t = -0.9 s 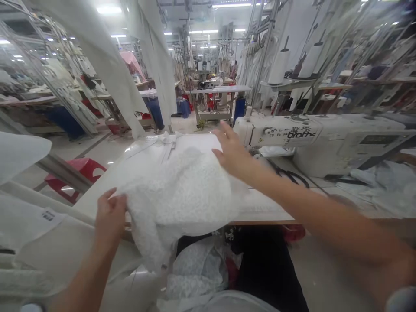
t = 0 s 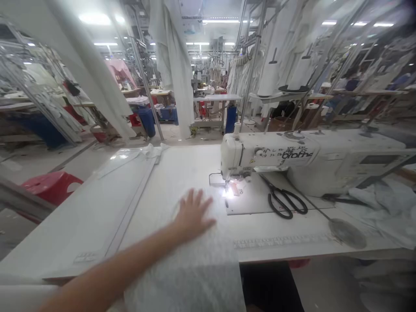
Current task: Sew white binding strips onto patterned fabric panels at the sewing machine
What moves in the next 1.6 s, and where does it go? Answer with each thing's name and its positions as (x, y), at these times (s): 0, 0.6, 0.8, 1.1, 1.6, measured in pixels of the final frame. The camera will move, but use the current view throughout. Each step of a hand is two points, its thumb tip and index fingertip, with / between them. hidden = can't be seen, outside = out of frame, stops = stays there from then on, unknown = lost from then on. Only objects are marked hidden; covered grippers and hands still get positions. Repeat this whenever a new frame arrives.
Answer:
white leopard-print fabric panel: (185, 247) (213, 247) (186, 221) stops
left hand: (216, 219)/(213, 198) (202, 257)/(205, 223) (51, 239)/(62, 209) unknown

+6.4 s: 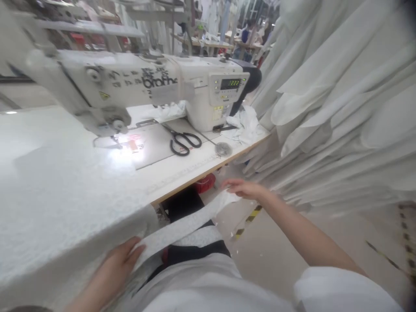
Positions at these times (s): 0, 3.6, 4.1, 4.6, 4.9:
white leopard-print fabric panel: (58, 208) (72, 226) (76, 232) (77, 225) (63, 230)
white binding strip: (185, 225) (120, 196) (118, 200) (120, 203) (114, 201)
left hand: (142, 243)/(144, 241) (117, 169)/(120, 157) (118, 177)/(122, 167) (112, 164)/(117, 154) (90, 192)/(93, 177)

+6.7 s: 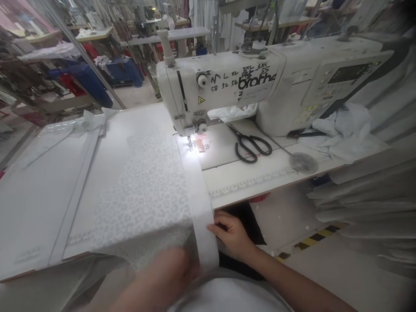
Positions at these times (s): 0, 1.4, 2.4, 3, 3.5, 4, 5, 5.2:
white leopard-print fabric panel: (150, 204) (147, 203) hidden (148, 184) (147, 184) (148, 183) (142, 193) (143, 188)
white binding strip: (202, 212) (195, 205) hidden (198, 191) (200, 193) (200, 191) (194, 189) (191, 179)
left hand: (202, 259)/(193, 276) (190, 210)/(201, 194) (190, 199)/(198, 191) (206, 261)/(213, 254) (214, 270)/(226, 267) (211, 270)/(223, 265) (194, 201)/(195, 183) (190, 189)/(191, 173)

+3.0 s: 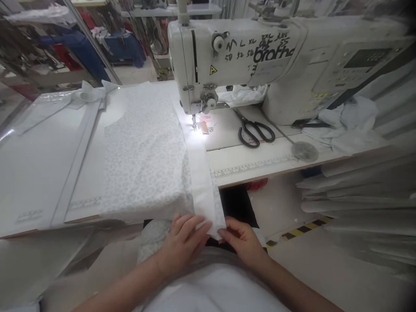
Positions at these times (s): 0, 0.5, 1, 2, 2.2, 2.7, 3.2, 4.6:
white leopard-print fabric panel: (148, 160) (148, 159) (149, 159) (142, 168) (143, 164) (142, 148) (144, 128) (141, 122)
white binding strip: (199, 169) (201, 171) (201, 169) (195, 166) (192, 157) (188, 134) (178, 114) (173, 99)
left hand: (203, 232)/(210, 226) (211, 237)/(222, 235) (208, 238)/(218, 235) (194, 177)/(197, 161) (191, 167)/(193, 152) (188, 164)/(197, 152) (185, 151)/(193, 146) (181, 137)/(190, 131)
right hand: (218, 230)/(215, 235) (217, 237)/(222, 250) (223, 233)/(224, 246) (214, 215)/(209, 226) (211, 198)/(202, 207) (203, 163)/(193, 169) (198, 145)/(191, 147) (197, 141)/(191, 135)

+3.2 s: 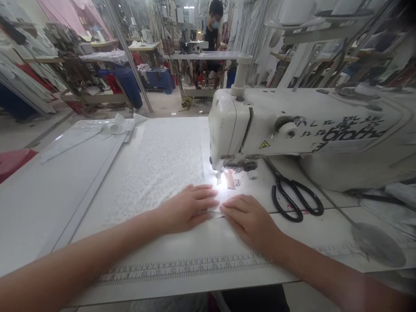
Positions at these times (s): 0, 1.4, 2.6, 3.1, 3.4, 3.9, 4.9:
white leopard-print fabric panel: (166, 169) (162, 160) (148, 193) (148, 251) (156, 247) (156, 253) (160, 246)
white binding strip: (207, 165) (204, 147) hidden (114, 197) (122, 196) (125, 192) (117, 186)
left hand: (211, 216)/(220, 206) (207, 192)/(218, 185) (158, 199)/(144, 201) (212, 209)/(216, 194) (214, 212)/(220, 192) (216, 214)/(222, 193) (214, 197)/(218, 185)
right hand: (228, 212)/(219, 212) (226, 203)/(219, 193) (244, 192)/(238, 182) (228, 218)/(222, 200) (231, 200)/(223, 181) (230, 216)/(222, 198) (290, 200)/(290, 191)

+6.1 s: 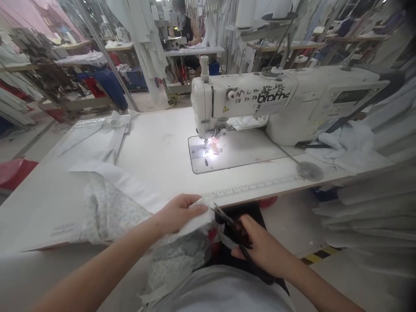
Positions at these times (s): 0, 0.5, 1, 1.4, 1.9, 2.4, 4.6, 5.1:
white leopard-print fabric panel: (130, 217) (130, 222) (132, 217) (130, 218) (134, 215) (142, 228) hidden hidden
white binding strip: (140, 192) (150, 204) (135, 189) (137, 189) (152, 189) (161, 202) hidden hidden
black scissors: (237, 231) (240, 244) (254, 161) (257, 155) stops
white leopard-print fabric panel: hidden hidden hidden hidden hidden hidden (115, 257) (165, 211)
left hand: (210, 208)/(209, 215) (218, 224)/(209, 237) (194, 176)/(193, 176) (191, 192)/(194, 187) (193, 206)/(205, 191) (221, 222)/(222, 224) (81, 246)/(76, 252) (179, 170)/(182, 164)
right hand: (237, 249)/(240, 237) (235, 254)/(251, 258) (250, 172)/(256, 162) (207, 230)/(194, 218) (220, 191)/(218, 187) (218, 222)/(222, 220) unknown

